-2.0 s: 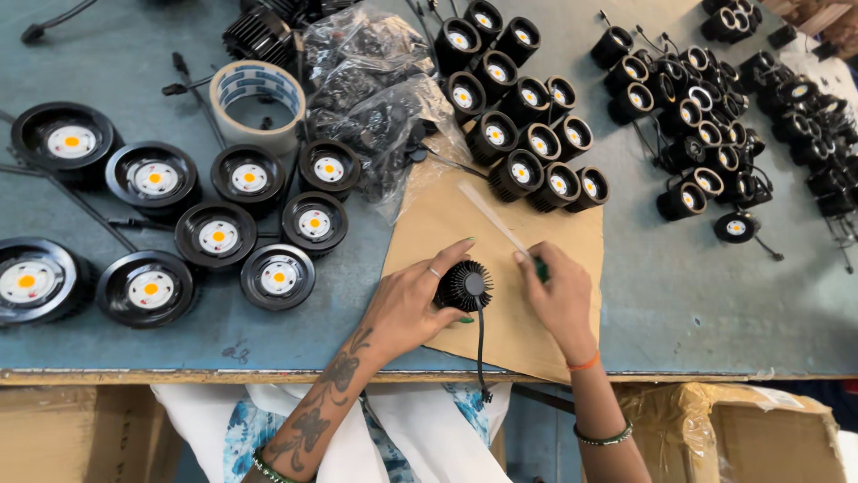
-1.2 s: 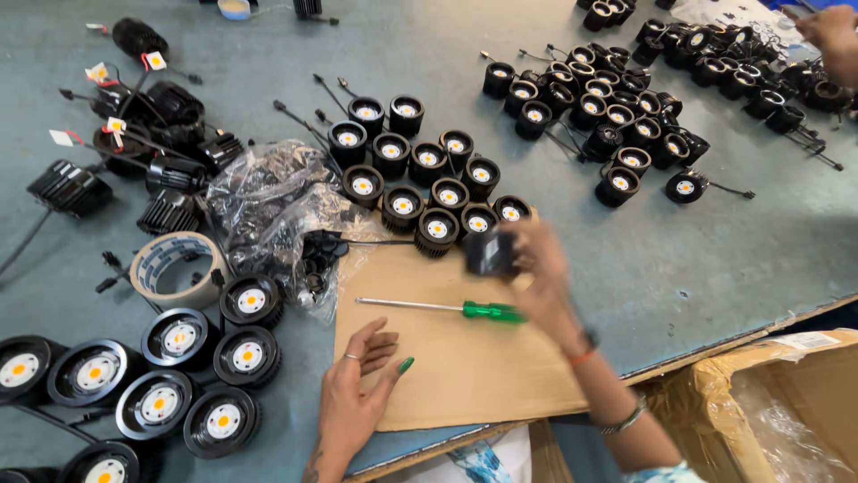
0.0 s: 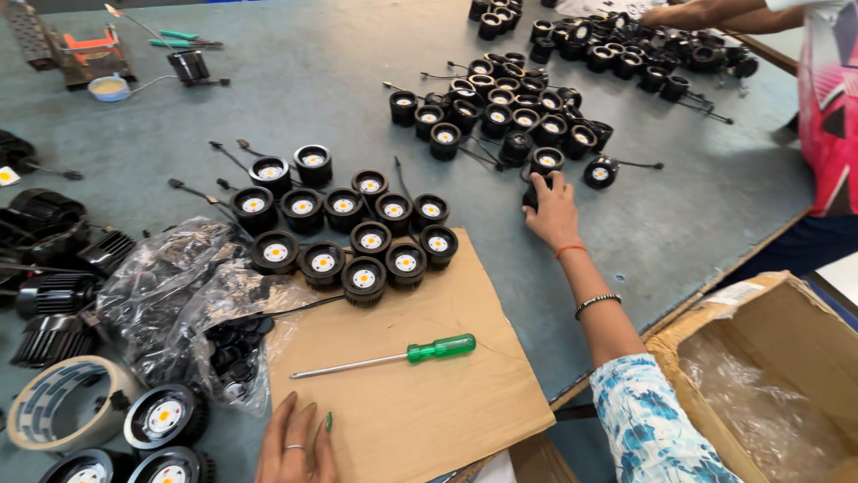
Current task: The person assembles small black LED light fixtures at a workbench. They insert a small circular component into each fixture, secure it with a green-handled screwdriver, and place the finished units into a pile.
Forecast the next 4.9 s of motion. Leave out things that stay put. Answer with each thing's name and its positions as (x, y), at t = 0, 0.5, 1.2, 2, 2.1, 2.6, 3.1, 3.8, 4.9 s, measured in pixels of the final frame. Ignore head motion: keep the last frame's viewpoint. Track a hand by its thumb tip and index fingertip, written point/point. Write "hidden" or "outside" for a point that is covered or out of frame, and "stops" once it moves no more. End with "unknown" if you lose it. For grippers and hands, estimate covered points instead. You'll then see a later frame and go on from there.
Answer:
black LED light fixture: (535, 196) (550, 247) (394, 428) (382, 444) (381, 438) (370, 438) (384, 448) (387, 430) (387, 421)
left hand: (322, 427)/(311, 408) (327, 428)/(321, 415) (417, 466)/(354, 404) (391, 480)/(324, 392) (378, 472)/(314, 410) (392, 467)/(336, 423) (407, 470)/(363, 416) (400, 461)/(373, 418) (389, 455)/(389, 429)
right hand: (524, 210)/(532, 175) (523, 266)/(564, 227) (424, 386)/(379, 397) (414, 459)/(384, 410) (412, 454)/(386, 409) (408, 444)/(400, 420) (376, 415)/(377, 401) (406, 474)/(408, 474) (303, 356)/(277, 346)

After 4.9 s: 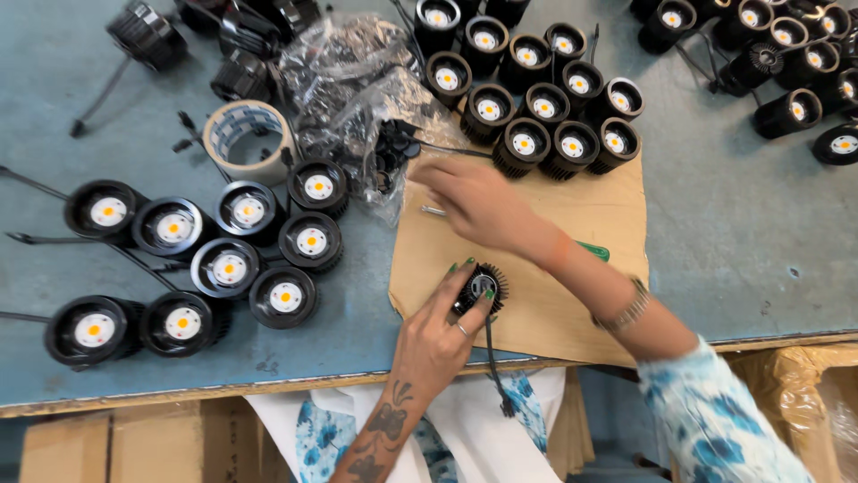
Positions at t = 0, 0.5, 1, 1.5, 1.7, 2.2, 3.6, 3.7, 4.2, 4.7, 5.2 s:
small round black cap: hidden hidden hidden (494, 220) (494, 223) hidden (530, 252) (528, 263) (519, 273) (508, 284) (496, 286)
right hand: (434, 196)/(415, 175) (416, 201)/(393, 176) (483, 205)/(475, 191) (510, 221)/(495, 208) (504, 226)/(489, 214) (503, 228)/(488, 215) (537, 250)/(521, 238) (530, 270)/(521, 255) (548, 295)/(523, 274) (525, 294)/(507, 271) (512, 296)/(493, 270)

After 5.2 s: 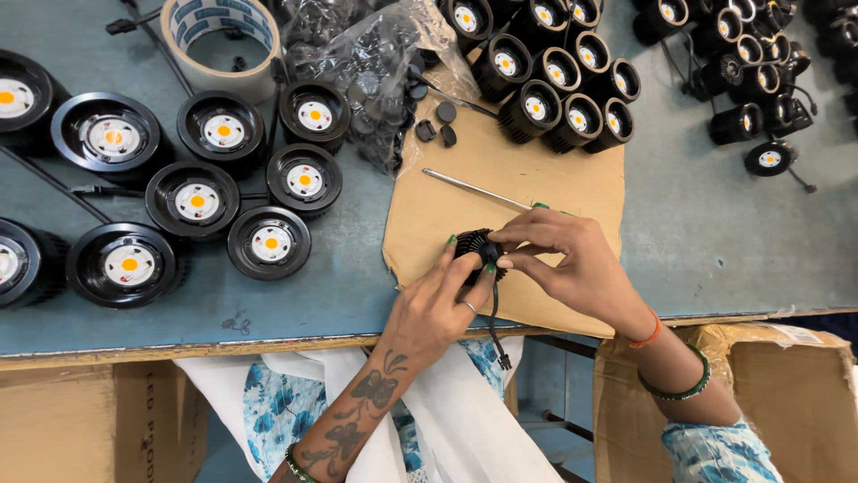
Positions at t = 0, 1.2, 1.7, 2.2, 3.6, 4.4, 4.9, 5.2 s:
green-handled screwdriver: (517, 204) (517, 204) (517, 204) (528, 200) (624, 239) (612, 244) (633, 215) (632, 225)
small round black cap: (491, 252) hidden (478, 255) (470, 254) hidden hidden hidden (485, 251)
left hand: (471, 289)/(486, 269) (475, 286)/(474, 242) (465, 287)/(471, 256) (468, 290)/(466, 260) (477, 284)/(485, 252) (473, 283)/(481, 249) (480, 278)/(482, 255) (482, 268)/(477, 254)
right hand: (505, 263)/(490, 235) (503, 269)/(485, 258) (492, 269)/(507, 212) (554, 224)/(558, 206) (576, 236)/(566, 261) (531, 239)/(542, 260) (609, 218)/(555, 242) (585, 223)/(570, 236)

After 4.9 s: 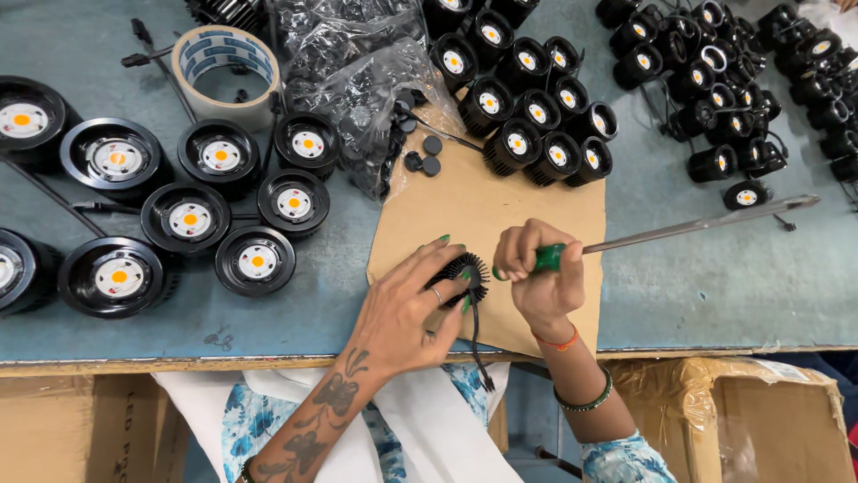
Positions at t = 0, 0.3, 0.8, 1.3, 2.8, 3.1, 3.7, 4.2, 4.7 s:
green-handled screwdriver: (603, 247) (606, 256) (637, 288) (661, 288) (621, 287) (595, 239) (483, 255) (513, 259) (513, 259)
black LED light fixture: (459, 279) (460, 281) (452, 286) (461, 282) (469, 279) (470, 274) (468, 283) (420, 249) (422, 253)
left hand: (461, 304)/(463, 281) (463, 294)/(459, 280) (454, 298)/(453, 278) (466, 290)/(466, 270) (468, 312)/(458, 205) (472, 304)/(463, 202) (471, 316)/(491, 259) (388, 229)/(396, 236) (385, 240)/(392, 242)
right hand: (581, 248)/(534, 271) (562, 253)/(549, 266) (620, 271)/(568, 304) (662, 258)/(610, 290) (590, 246)/(564, 278) (564, 229)/(555, 261) (502, 267)/(512, 254) (412, 291)/(441, 219) (412, 290)/(453, 230)

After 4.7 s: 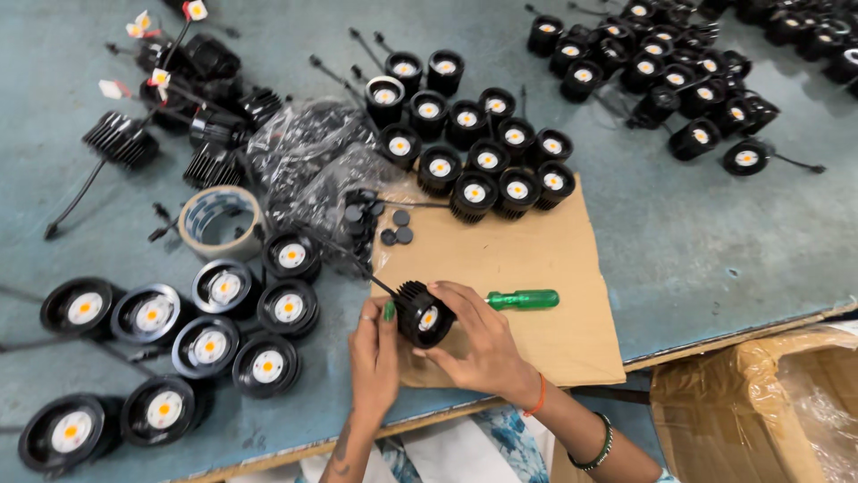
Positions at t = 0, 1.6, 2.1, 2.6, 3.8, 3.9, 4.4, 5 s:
black LED light fixture: (581, 81) (578, 76) (631, 116) (694, 164) (460, 317) (466, 328) (471, 369) (463, 342)
left hand: (389, 310)/(398, 309) (414, 329)/(418, 325) (423, 309)/(421, 301) (437, 320)/(436, 313) (461, 363)/(421, 317) (472, 370)/(428, 318) (478, 407)/(459, 332) (480, 371)/(461, 308)
right hand: (420, 351)/(437, 287) (541, 97)/(573, 41) unknown

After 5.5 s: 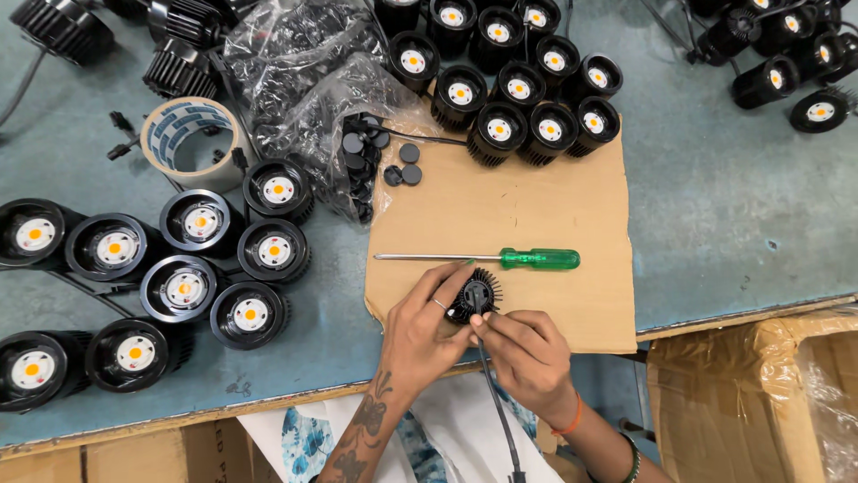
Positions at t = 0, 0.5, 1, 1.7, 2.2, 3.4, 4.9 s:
small round black cap: (412, 174) (412, 174) (412, 174) (468, 199) (505, 215) (492, 283) hidden
left hand: (475, 324)/(468, 262) (467, 325)/(474, 297) (456, 322)/(479, 295) (466, 308)/(478, 289) (459, 310)/(482, 289) (466, 312)/(487, 292) (478, 318)/(478, 293)
right hand: (482, 331)/(478, 318) (479, 337)/(477, 320) (481, 342)/(480, 317) (416, 184)/(399, 163) (513, 226)/(496, 207) (513, 285)/(492, 262) (505, 295)/(492, 265)

